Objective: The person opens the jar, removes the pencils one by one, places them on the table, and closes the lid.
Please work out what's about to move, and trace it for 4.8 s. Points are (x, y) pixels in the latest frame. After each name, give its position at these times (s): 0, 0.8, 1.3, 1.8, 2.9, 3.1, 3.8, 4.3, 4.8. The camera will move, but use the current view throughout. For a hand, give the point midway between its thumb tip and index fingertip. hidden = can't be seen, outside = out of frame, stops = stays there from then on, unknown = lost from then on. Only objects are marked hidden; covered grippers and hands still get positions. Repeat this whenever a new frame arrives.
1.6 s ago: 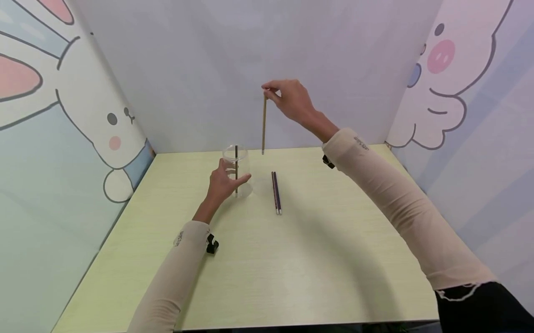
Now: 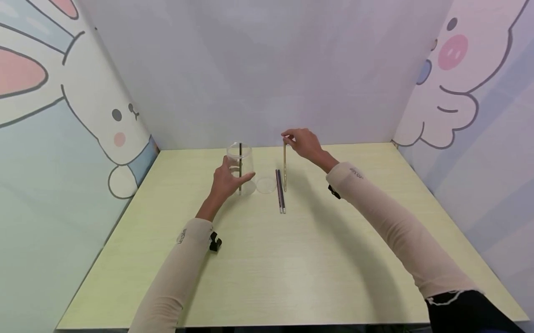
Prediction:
yellow pencil: (285, 166) (285, 178) (285, 186) (285, 190) stops
right hand: (283, 137) (283, 150) (283, 160) (281, 167) (279, 171) (279, 170) (282, 165) (279, 159) (269, 150)

